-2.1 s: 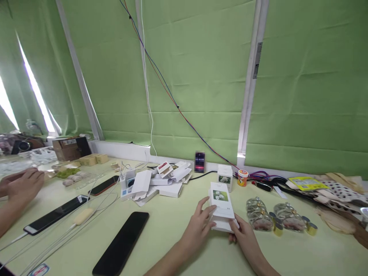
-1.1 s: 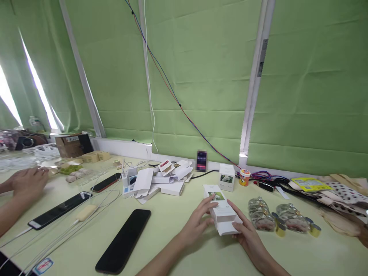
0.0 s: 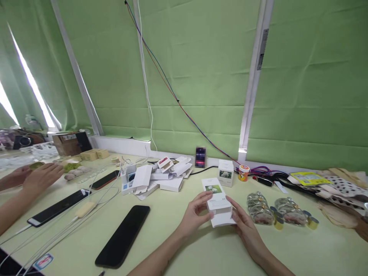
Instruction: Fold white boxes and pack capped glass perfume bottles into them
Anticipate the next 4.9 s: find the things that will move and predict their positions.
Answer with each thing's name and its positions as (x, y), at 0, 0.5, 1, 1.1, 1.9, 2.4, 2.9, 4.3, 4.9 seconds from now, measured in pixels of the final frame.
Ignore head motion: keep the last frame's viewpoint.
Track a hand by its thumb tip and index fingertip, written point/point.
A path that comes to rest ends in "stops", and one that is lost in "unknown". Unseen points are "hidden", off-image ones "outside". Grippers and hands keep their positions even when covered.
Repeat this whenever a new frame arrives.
left hand: (214, 214)/(214, 196) (214, 216)/(215, 201) (213, 214)/(214, 198) (214, 214)/(214, 198) (215, 218)/(217, 201) (215, 220)/(218, 203) (215, 220)/(218, 203) (217, 221)/(219, 203) (217, 221)/(220, 206)
right hand: (234, 210)/(227, 198) (234, 209)/(227, 200) (231, 216)/(226, 197) (232, 214)/(227, 197) (230, 213)/(228, 200) (230, 213)/(229, 202) (230, 212)/(229, 202) (231, 212)/(230, 204) (230, 213)/(231, 210)

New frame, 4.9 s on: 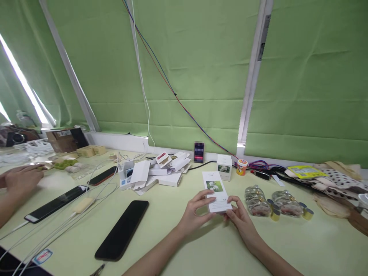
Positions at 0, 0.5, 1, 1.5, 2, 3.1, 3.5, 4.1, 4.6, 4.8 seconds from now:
white printed carton: (217, 192) (220, 191) (212, 201) (209, 203) (213, 203) (216, 207) (217, 211) (217, 209) (218, 206) (220, 205)
left hand: (215, 214)/(218, 200) (211, 209)/(201, 182) (209, 213)/(212, 196) (208, 210)/(212, 196) (220, 221)/(206, 188) (225, 230)/(210, 189) unknown
right hand: (228, 207)/(229, 204) (232, 203)/(229, 193) (228, 208)/(220, 197) (224, 211)/(216, 199) (225, 222)/(226, 204) (228, 228)/(224, 234) (229, 222)/(225, 213) (233, 217)/(229, 208) (233, 209)/(229, 196) (230, 209)/(231, 191)

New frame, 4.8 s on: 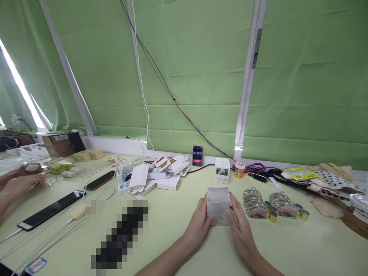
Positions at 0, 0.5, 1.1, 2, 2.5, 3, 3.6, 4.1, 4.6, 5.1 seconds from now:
white printed carton: (219, 208) (223, 213) (222, 217) (224, 212) (225, 212) (215, 211) stops
plain white cardboard insert: (168, 182) (168, 182) (168, 182) (168, 182) (168, 182) (170, 183) (174, 199) (178, 202) (223, 142) (220, 142)
left hand: (212, 219)/(214, 195) (215, 225)/(219, 198) (214, 221)/(209, 194) (219, 227)/(222, 209) (191, 196)/(196, 191) (178, 194)/(178, 183) (171, 189)/(161, 192) (177, 198)/(172, 194) (210, 143)/(214, 143) (226, 155)/(199, 136)
right hand: (228, 211)/(229, 194) (233, 211)/(230, 198) (228, 211)/(229, 203) (228, 209)/(229, 200) (225, 214)/(225, 211) unknown

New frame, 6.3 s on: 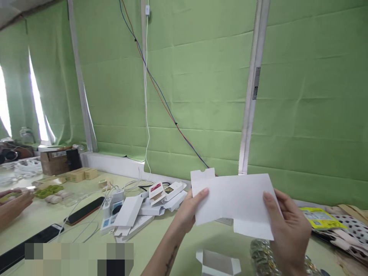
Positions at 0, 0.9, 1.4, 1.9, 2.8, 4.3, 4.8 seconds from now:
plain white cardboard insert: (236, 202) (222, 193) (218, 193) (215, 195) (216, 194) (220, 193) (219, 192)
left hand: (206, 190)/(206, 183) (200, 184)/(204, 178) (206, 189)/(205, 180) (209, 195)/(203, 184) (211, 190)/(204, 177) stops
right hand: (265, 195)/(264, 189) (244, 196)/(239, 190) (239, 196)/(234, 192) (234, 203)/(229, 193) (231, 205)/(225, 195) (236, 201)/(229, 186) (235, 199)/(231, 186)

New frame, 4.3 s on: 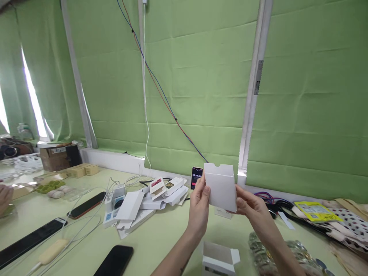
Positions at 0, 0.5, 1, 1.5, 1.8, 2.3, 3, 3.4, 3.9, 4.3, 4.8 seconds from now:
white printed carton: (219, 260) (219, 260) (219, 260) (219, 260) (219, 260) (219, 260) (219, 260) outside (219, 274) (221, 272) (218, 266)
plain white cardboard insert: (220, 188) (220, 187) (216, 187) (221, 214) (222, 215) (221, 212) (233, 207) (224, 235) (224, 241) (225, 246) (219, 251)
left hand: (209, 184)/(207, 171) (209, 184)/(207, 171) (230, 201)/(211, 175) (214, 233)/(227, 212) (217, 234)/(232, 216) (221, 236)/(230, 215) (224, 214)/(224, 207) outside/(210, 220) (213, 275)/(209, 235) (215, 270)/(214, 239) (211, 267)/(202, 231)
right hand: (236, 196)/(229, 182) (235, 194)/(231, 181) (225, 206)/(224, 187) (243, 199)/(239, 187) (240, 228)/(235, 210) (225, 223)/(220, 191) (238, 210)/(228, 190) (233, 239)/(222, 215) (233, 242)/(222, 220) (234, 249)/(220, 226) (232, 266)/(213, 236)

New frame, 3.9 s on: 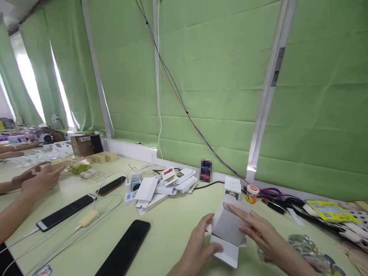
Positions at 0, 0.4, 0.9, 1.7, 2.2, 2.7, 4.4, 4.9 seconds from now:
white printed carton: (225, 248) (227, 247) (224, 243) (225, 244) (225, 239) (225, 239) (223, 234) (223, 234)
plain white cardboard insert: (230, 224) (231, 228) (225, 233) (224, 235) (225, 233) (225, 233) (223, 224) (223, 224)
glass perfume bottle with gold cap: (300, 241) (300, 241) (300, 241) (300, 241) (300, 241) (300, 241) (300, 241) (302, 231)
left hand: (219, 249)/(216, 218) (221, 245)/(221, 221) (218, 243)/(210, 214) (219, 239)/(218, 222) (216, 233)/(214, 221) (217, 233)/(216, 220) unknown
right hand: (240, 224)/(229, 205) (240, 229)/(228, 210) (237, 244)/(220, 218) (227, 233)/(222, 223) (234, 239)/(230, 231) (236, 240)/(230, 230) (302, 232)/(298, 234) (306, 221)/(302, 224)

